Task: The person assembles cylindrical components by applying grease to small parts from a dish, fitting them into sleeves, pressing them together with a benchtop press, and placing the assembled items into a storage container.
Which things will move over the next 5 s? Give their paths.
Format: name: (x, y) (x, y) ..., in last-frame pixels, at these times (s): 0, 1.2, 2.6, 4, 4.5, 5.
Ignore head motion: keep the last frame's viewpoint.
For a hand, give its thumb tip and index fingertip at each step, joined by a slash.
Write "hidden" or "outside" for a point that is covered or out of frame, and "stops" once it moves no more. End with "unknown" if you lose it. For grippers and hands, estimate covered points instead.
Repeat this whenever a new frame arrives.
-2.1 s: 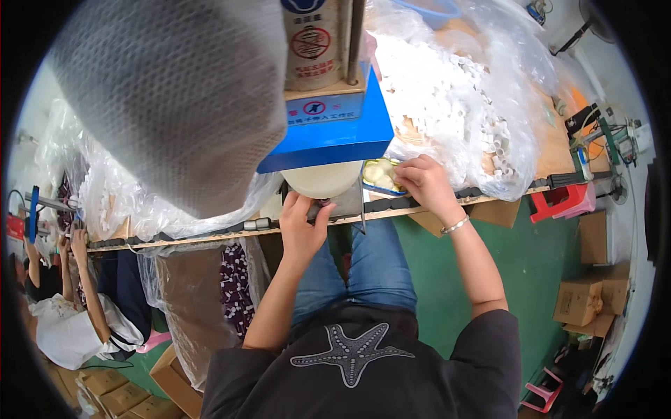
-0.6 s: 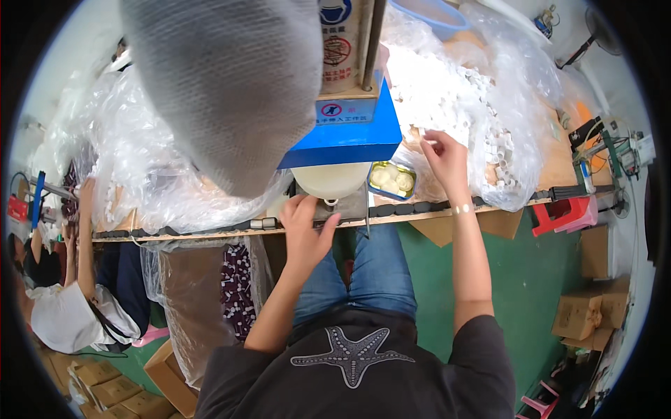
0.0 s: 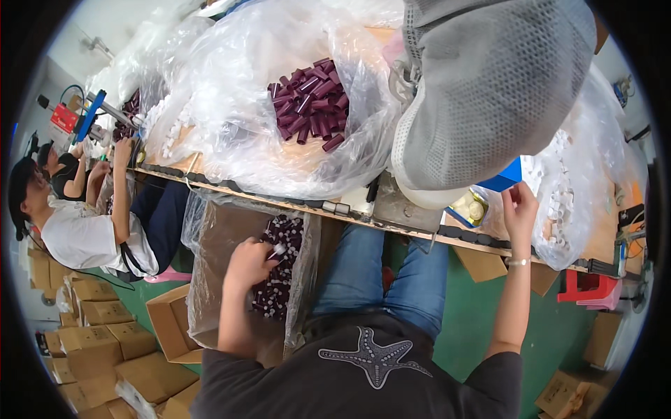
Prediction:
purple cylindrical sleeve: hidden (354, 178) (388, 210) (392, 213) stops
small white plastic insert: hidden hidden (556, 216) (469, 199) (415, 210) (411, 207)
left hand: (281, 260)/(274, 245) (360, 189)/(357, 166) (398, 213)/(405, 200) (407, 215)/(410, 203) (408, 214)/(414, 202) (407, 220)/(410, 202)
right hand: (503, 188)/(506, 176) (409, 214)/(415, 212) (552, 215)/(556, 214) (473, 218)/(468, 206) (425, 208)/(430, 194) (416, 227)/(430, 199)

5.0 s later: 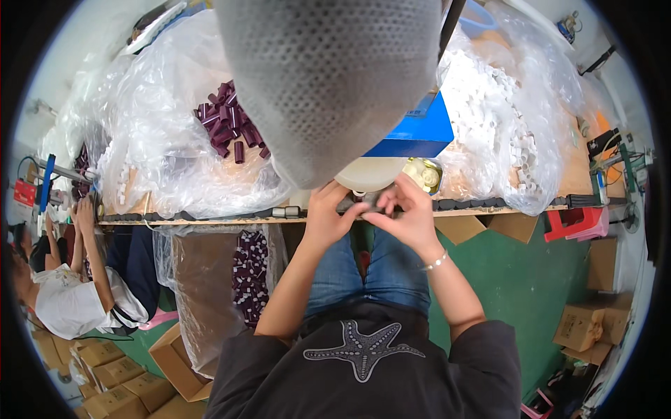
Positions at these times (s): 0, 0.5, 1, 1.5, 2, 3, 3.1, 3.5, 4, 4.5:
purple cylindrical sleeve: (347, 203) (346, 201) (254, 267) hidden hidden hidden hidden hidden hidden hidden
purple cylindrical sleeve: hidden hidden hidden (236, 144) (284, 196) (351, 195) (334, 200) (350, 201) stops
small white plastic insert: (359, 194) (359, 194) (259, 259) hidden hidden hidden hidden hidden hidden hidden
small white plastic insert: hidden hidden hidden hidden hidden hidden hidden hidden (522, 170) (424, 169)
left hand: (360, 206)/(358, 187) (357, 204)/(349, 182) (262, 270)/(255, 263) (240, 148)/(230, 142) (290, 204)/(279, 184) (369, 193)/(365, 179) (362, 196)/(355, 182) stops
right hand: (370, 211)/(377, 179) (458, 142)/(460, 136) (456, 138)/(458, 134) (359, 197)/(359, 187) (359, 202)/(356, 191) (461, 131)/(461, 126) (469, 129)/(470, 126) (510, 168)/(510, 162) (513, 164)/(514, 159) (423, 174)/(428, 168)

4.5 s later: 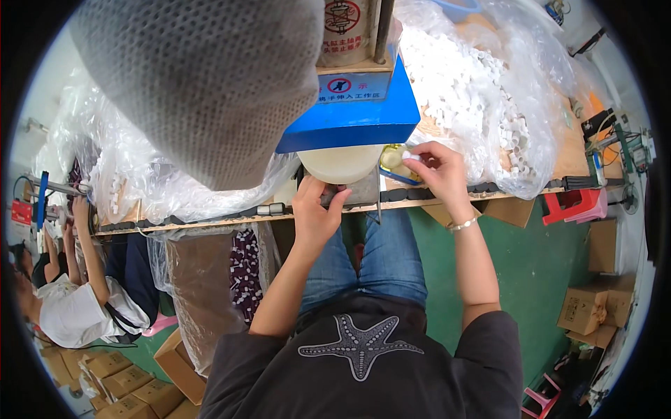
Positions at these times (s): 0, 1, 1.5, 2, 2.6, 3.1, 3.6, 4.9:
small white plastic insert: (409, 157) (410, 162) (353, 186) (340, 186) hidden hidden hidden hidden
left hand: (345, 191)/(338, 180) (345, 191)/(339, 183) (347, 192)/(342, 178) (342, 193)/(339, 178) (328, 210)/(312, 189) (342, 190)/(336, 174) (232, 244)/(223, 239) (293, 187)/(282, 167)
right hand: (408, 162)/(414, 156) (417, 165)/(415, 161) (355, 179)/(360, 152) (345, 188)/(351, 162) (445, 159)/(449, 147) (419, 118)/(426, 116) (431, 113)/(433, 107) (341, 199)/(348, 186)

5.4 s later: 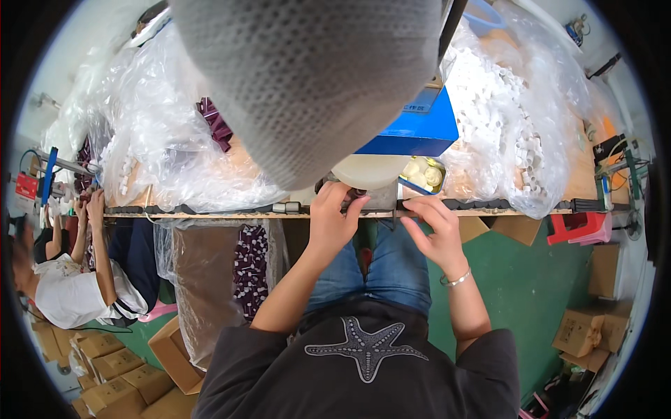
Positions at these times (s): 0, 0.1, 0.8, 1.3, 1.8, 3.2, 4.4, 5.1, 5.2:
purple cylindrical sleeve: hidden hidden hidden hidden hidden hidden (244, 123) (317, 191) (322, 190)
small white plastic insert: hidden hidden hidden hidden (432, 173) (360, 188) hidden hidden hidden
left hand: (365, 197)/(359, 188) (365, 197)/(359, 187) (360, 195)/(357, 183) (359, 196)/(354, 183) (361, 196)/(357, 183) (359, 201)/(351, 182) (265, 135)/(255, 128) (324, 201)/(315, 179) (331, 200)/(322, 177)
right hand: (405, 219)/(408, 205) (409, 223)/(412, 210) (447, 219)/(450, 211) (522, 165)/(523, 165) (435, 181)/(437, 178) (459, 131)/(461, 126) (363, 198)/(359, 188) (362, 199)/(366, 196) (362, 199)/(368, 195)

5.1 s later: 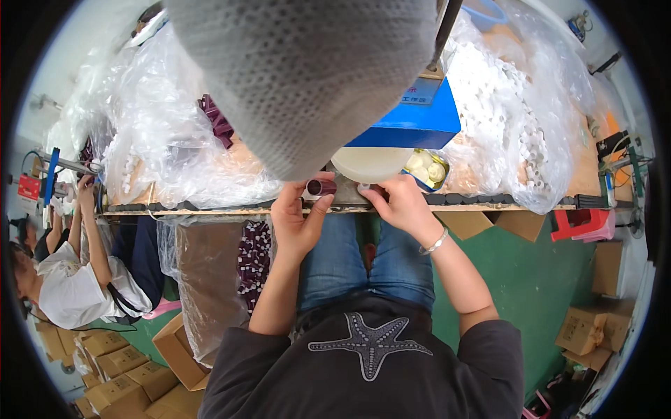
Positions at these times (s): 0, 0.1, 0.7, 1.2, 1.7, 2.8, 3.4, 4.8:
purple cylindrical sleeve: (321, 186) (326, 185) (332, 178) (272, 192) (261, 201) (313, 199) (338, 182) (352, 194)
small white plastic insert: (364, 186) (364, 187) (363, 188) (392, 265) hidden hidden hidden hidden
left hand: (327, 196)/(318, 174) (335, 195)/(326, 172) (342, 189)/(332, 166) (281, 197)/(267, 179) (267, 204)/(255, 188) (324, 208)/(309, 188) (347, 192)/(335, 170) (373, 193)/(362, 185)
right hand: (365, 194)/(370, 191) (366, 194)/(372, 191) (368, 196)/(371, 181) (397, 256)/(396, 260) (470, 244)/(468, 245) (368, 192)/(367, 187) (368, 195)/(371, 181) (410, 232)/(412, 227)

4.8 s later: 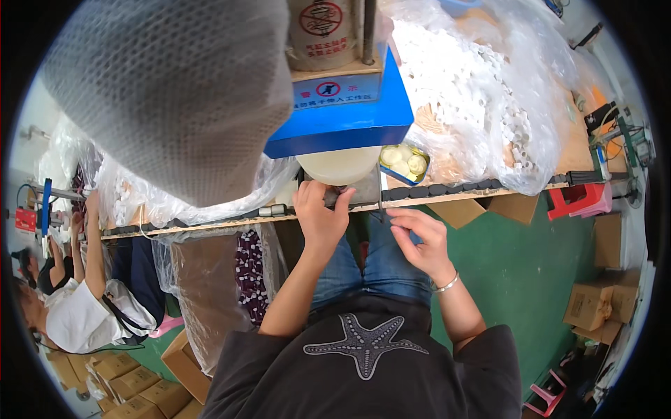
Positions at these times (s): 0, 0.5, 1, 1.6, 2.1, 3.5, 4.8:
small white plastic insert: hidden hidden (506, 144) (424, 162) (384, 163) hidden hidden
left hand: (353, 192)/(341, 186) (349, 191)/(339, 176) (338, 191)/(330, 174) (342, 191)/(335, 180) (348, 192)/(338, 179) (342, 188)/(333, 173) (272, 185)/(255, 169)
right hand: (394, 228)/(395, 223) (446, 211)/(447, 206) (510, 145)/(513, 140) (431, 166)/(431, 155) (390, 165)/(387, 151) (426, 103)/(430, 100) (348, 192)/(353, 188)

